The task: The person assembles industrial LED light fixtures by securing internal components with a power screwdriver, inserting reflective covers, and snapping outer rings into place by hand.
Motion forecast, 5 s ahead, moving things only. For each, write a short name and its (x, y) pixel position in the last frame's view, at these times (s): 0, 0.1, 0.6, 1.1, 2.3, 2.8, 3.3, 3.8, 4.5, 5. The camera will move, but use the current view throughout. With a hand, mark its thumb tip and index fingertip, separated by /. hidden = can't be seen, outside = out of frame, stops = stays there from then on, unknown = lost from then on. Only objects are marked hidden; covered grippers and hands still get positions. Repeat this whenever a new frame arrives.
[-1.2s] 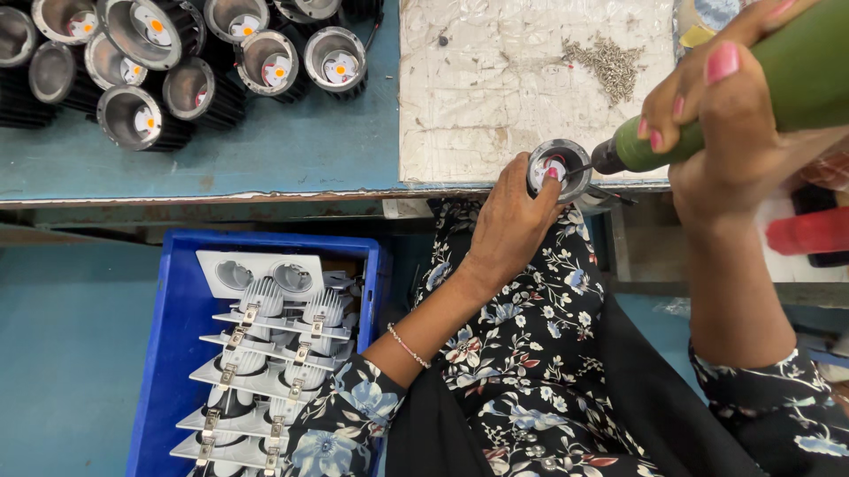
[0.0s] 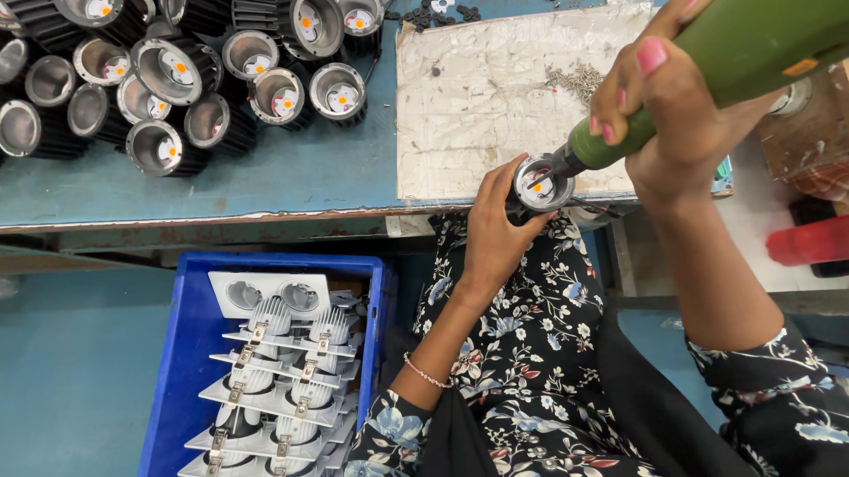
green power screwdriver: (703, 73) (694, 73) (673, 71) (647, 47) (685, 40) (681, 37) (685, 34) (838, 8) hidden hidden
black LED housing with silver rim: (543, 186) (542, 186) (540, 183) (547, 176) (556, 173) (557, 175) (555, 180) (556, 188) (605, 246) (598, 238)
left hand: (554, 214)/(524, 153) (554, 215)/(524, 153) (552, 216)/(524, 154) (579, 207)/(529, 149) (576, 202)/(539, 108) (571, 209)/(548, 121) (568, 212)/(551, 125) (574, 217)/(560, 151) (663, 280)/(628, 192) (610, 258)/(610, 198)
right hand: (659, 45)/(661, 47) (648, 46)/(647, 62) (617, 52)/(620, 86) (623, 96)/(612, 32) (656, 32)/(674, 10) (657, 27)/(670, 17) (669, 21)/(670, 40) outside/(832, 16) (613, 256)/(599, 232) (620, 259)/(605, 249)

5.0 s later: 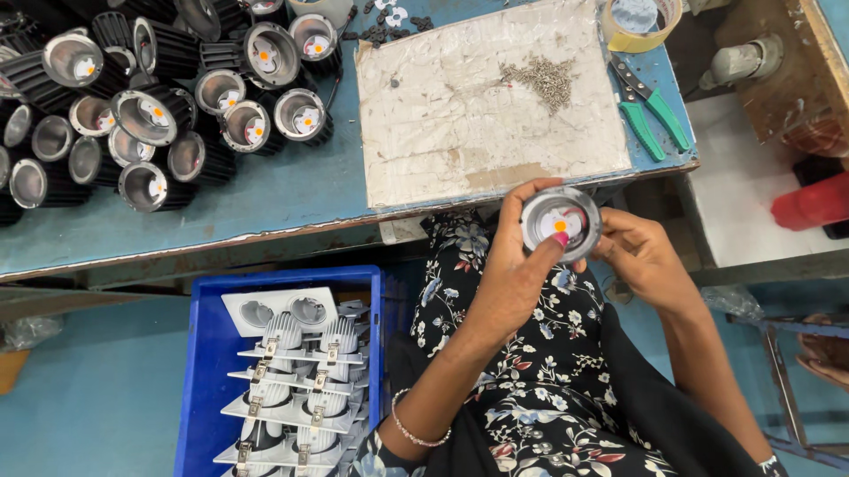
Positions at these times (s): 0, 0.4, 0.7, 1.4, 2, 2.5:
black LED housing with silver rim: (560, 224) (553, 222) (554, 224) (541, 232) (531, 237) (524, 242)
left hand: (563, 243)/(559, 184) (559, 237)/(540, 179) (569, 240)/(543, 177) (555, 236)/(536, 212) (541, 238)/(513, 210) (532, 251)/(514, 217)
right hand: (590, 242)/(576, 233) (590, 233)/(589, 220) (597, 235)/(600, 220) (592, 231)/(572, 210) (562, 236)/(551, 219) (554, 239)/(543, 222)

